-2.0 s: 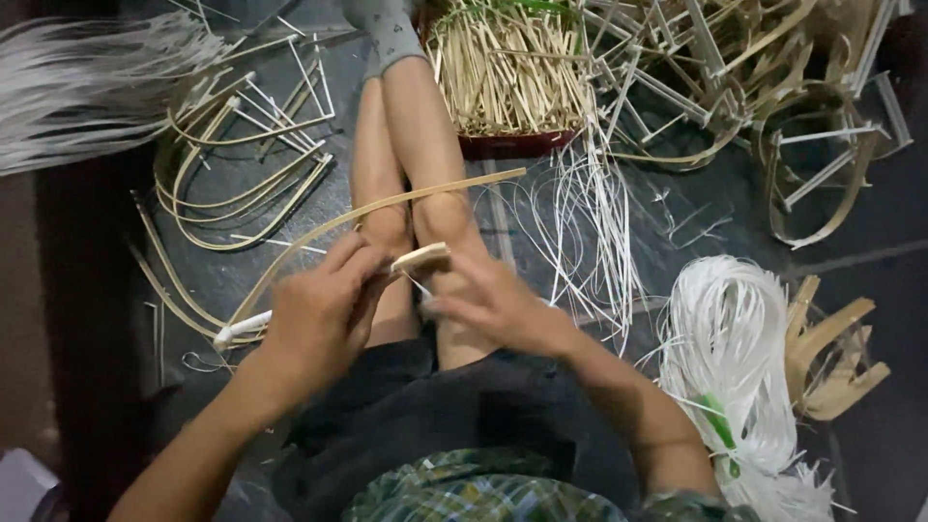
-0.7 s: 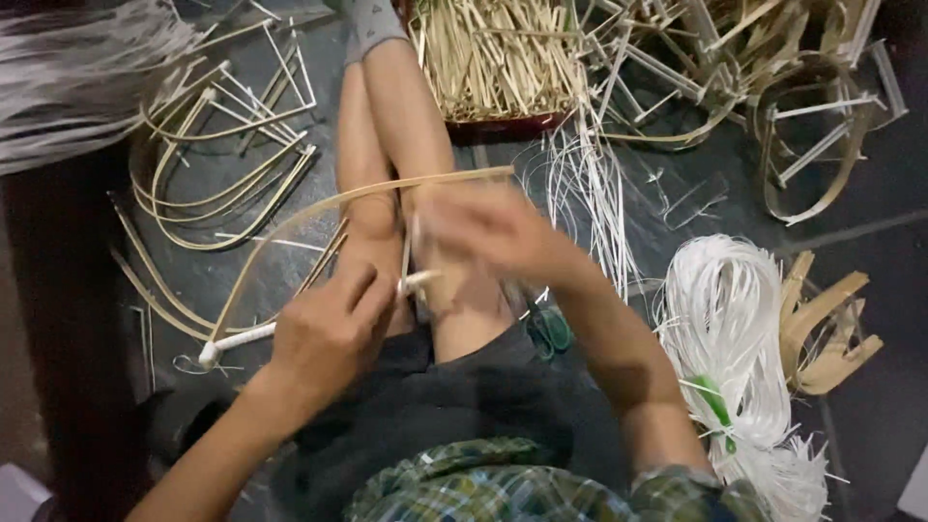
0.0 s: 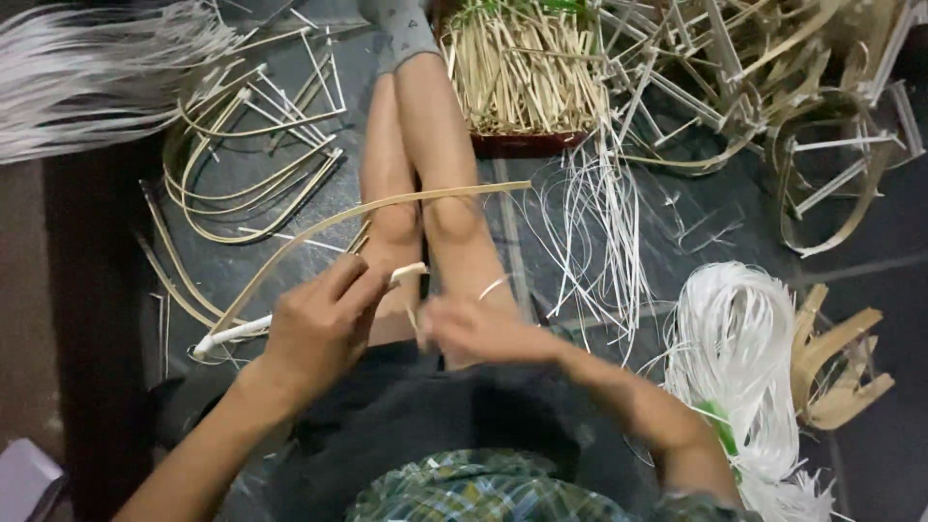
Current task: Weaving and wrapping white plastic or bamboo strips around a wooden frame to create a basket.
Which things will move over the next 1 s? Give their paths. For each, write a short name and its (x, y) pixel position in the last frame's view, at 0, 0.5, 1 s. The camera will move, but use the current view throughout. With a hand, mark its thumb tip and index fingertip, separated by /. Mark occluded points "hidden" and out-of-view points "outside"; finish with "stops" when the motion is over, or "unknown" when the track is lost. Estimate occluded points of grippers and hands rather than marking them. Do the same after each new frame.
curved bamboo frame with white-wrapped crossbar: (322, 226) (314, 229) (301, 222)
right hand: (427, 324)/(427, 334) (435, 339)/(431, 350) (433, 350)/(430, 363)

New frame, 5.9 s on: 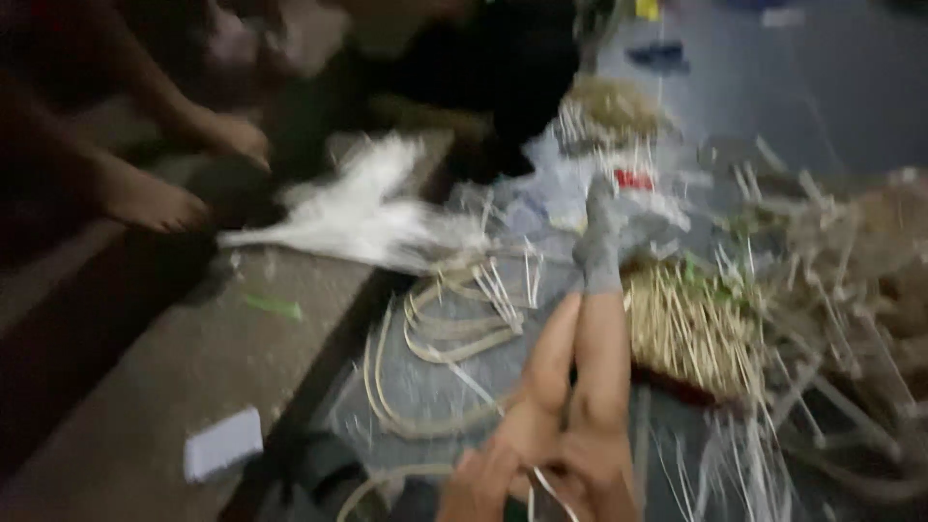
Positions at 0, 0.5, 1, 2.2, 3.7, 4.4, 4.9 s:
curved bamboo frame with white-wrapped crossbar: hidden (349, 476) (357, 472) (357, 480) (365, 463) (364, 473) (358, 474)
white plastic binding strip: hidden (469, 455) (442, 433) (453, 453) (518, 450) (519, 445) (526, 461)

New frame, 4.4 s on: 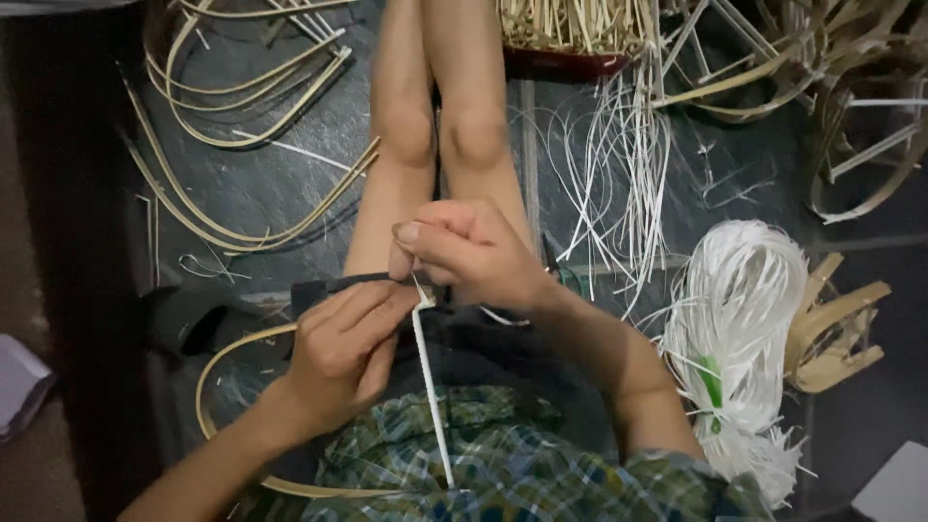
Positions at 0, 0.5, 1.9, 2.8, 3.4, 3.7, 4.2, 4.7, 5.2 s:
curved bamboo frame with white-wrapped crossbar: (200, 399) (213, 380) (269, 463) (265, 432) (248, 414) (247, 413) (249, 437) (246, 425) (378, 392)
white plastic binding strip: (416, 278) (444, 263) (436, 259) (452, 215) (456, 222) (458, 224) (454, 269) (351, 193) (373, 242)
left hand: (389, 324)/(414, 288) (368, 274)/(388, 250) (409, 273)/(423, 247) (371, 211)/(375, 193) (389, 226)/(399, 207) (390, 229)/(402, 209) (414, 251)/(427, 231) (413, 215)/(430, 204) (403, 275)/(422, 253)
right hand: (406, 233)/(399, 267) (460, 258)/(468, 278) (445, 264)/(438, 253) (493, 265)/(487, 254) (441, 223)/(447, 212) (446, 227)/(449, 216) (434, 253)/(421, 238) (502, 213)/(489, 173) (480, 301)/(485, 304)

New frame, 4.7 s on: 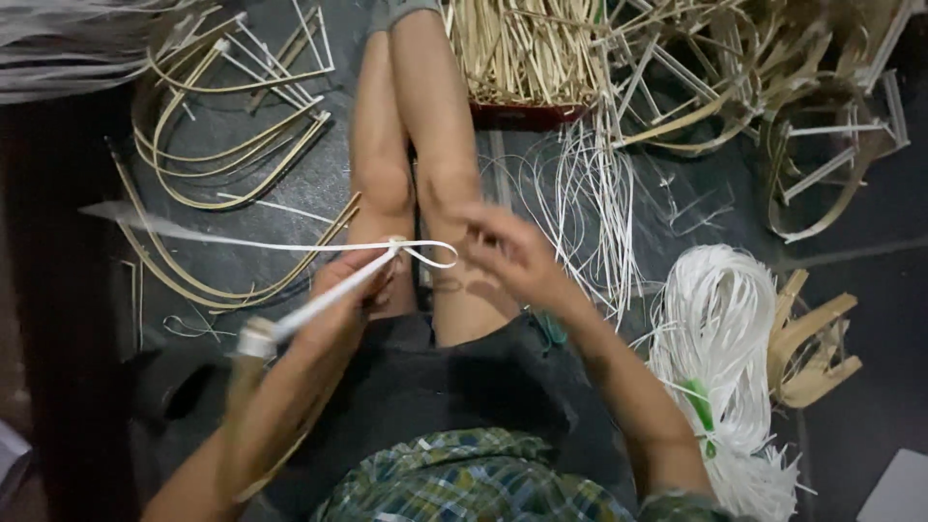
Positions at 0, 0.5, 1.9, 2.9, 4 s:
curved bamboo frame with white-wrapped crossbar: (236, 486) (366, 437) (291, 414) (390, 36) (217, 84)
white plastic binding strip: (326, 246) (349, 290) (352, 142) (511, 220) hidden
green-handled scissors: (550, 326) (550, 326) (550, 326) (528, 318) (551, 307)
left hand: (387, 260)/(403, 248) (381, 318)/(398, 295) (365, 181)/(360, 165) (450, 172)/(461, 148) (357, 172)/(366, 149)
right hand: (466, 250)/(450, 215) (454, 334)/(459, 337) (491, 121)/(472, 119) (539, 338)/(545, 322) (546, 306)/(529, 305)

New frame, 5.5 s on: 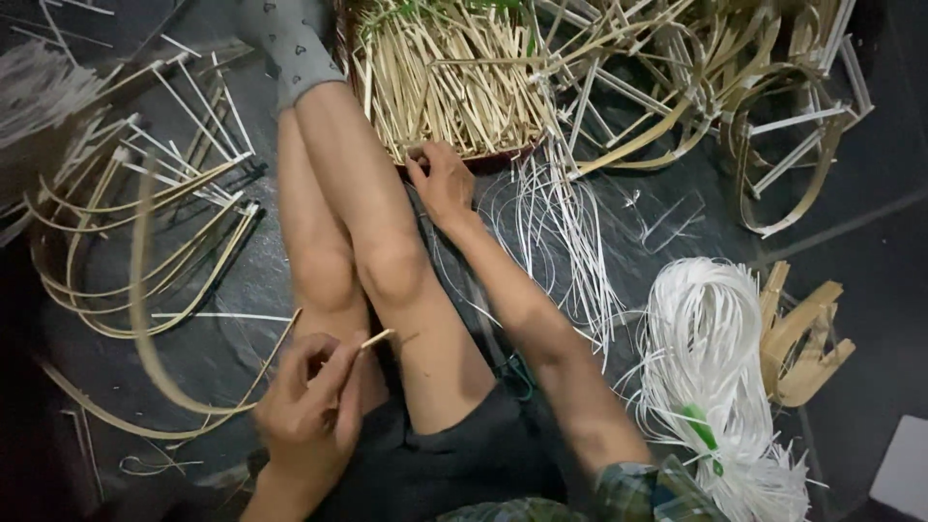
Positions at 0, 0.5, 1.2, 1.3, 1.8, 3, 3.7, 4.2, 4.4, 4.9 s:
long curved bamboo strip: (157, 374) (162, 449) (197, 493) (193, 500) (307, 387) (272, 397) (228, 413) (216, 494) (235, 496) (228, 511)
short bamboo stick: hidden (423, 205) (317, 386) (317, 391) hidden (349, 335) (387, 389) (418, 432) (429, 460) (344, 430)
white plastic binding strip: hidden hidden hidden hidden hidden (586, 314) (420, 362) (434, 398) (436, 411) (426, 443)
left hand: (355, 367)/(350, 340) (341, 401)/(336, 371) (351, 438)/(343, 420) (353, 446)/(346, 429) (372, 455)/(362, 439) (353, 400)/(349, 396) (220, 439)/(223, 425) (391, 456)/(400, 431) (420, 475)/(427, 457) (347, 445)/(349, 432)
right hand: (408, 161)/(416, 150) (453, 209)/(448, 205) (384, 426)/(367, 404) (381, 434)/(369, 411) (397, 467)/(394, 444) (590, 320)/(592, 313) (532, 361)/(529, 348) (505, 371)/(492, 351) (412, 411)/(395, 398) (417, 381)/(415, 372)

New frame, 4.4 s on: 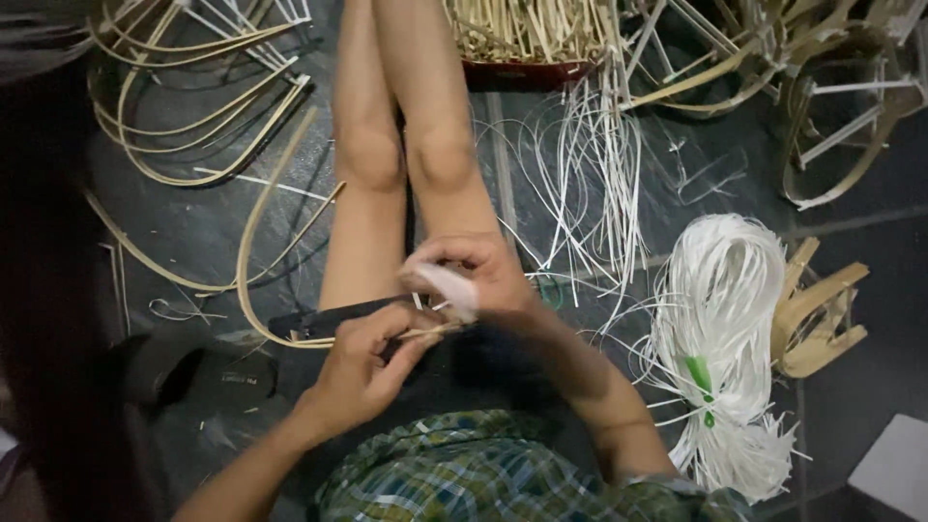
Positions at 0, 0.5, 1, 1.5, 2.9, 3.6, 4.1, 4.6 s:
long curved bamboo strip: (246, 312) (240, 320) (246, 319) (242, 320) (185, 322) (176, 320) (150, 312) (104, 321)
short bamboo stick: (432, 329) (357, 281) (364, 280) (363, 284) (357, 297) (388, 288) (385, 297) (385, 307)
white plastic binding strip: (447, 287) (433, 312) (416, 306) (410, 309) (368, 286) (400, 316) (462, 288) (450, 268)
left hand: (421, 341)/(431, 326) (358, 296)/(361, 284) (362, 298)/(361, 273) (363, 298)/(360, 275) (358, 309)/(353, 296) (370, 304)/(382, 281) (366, 309)/(365, 292) (366, 325)/(364, 304)
right hand: (424, 281)/(409, 267) (435, 252)/(434, 244) (392, 276)/(393, 267) (386, 282)/(387, 273) (375, 288)/(374, 269) (394, 341)/(420, 337) (396, 265)/(392, 274) (378, 251)/(385, 264)

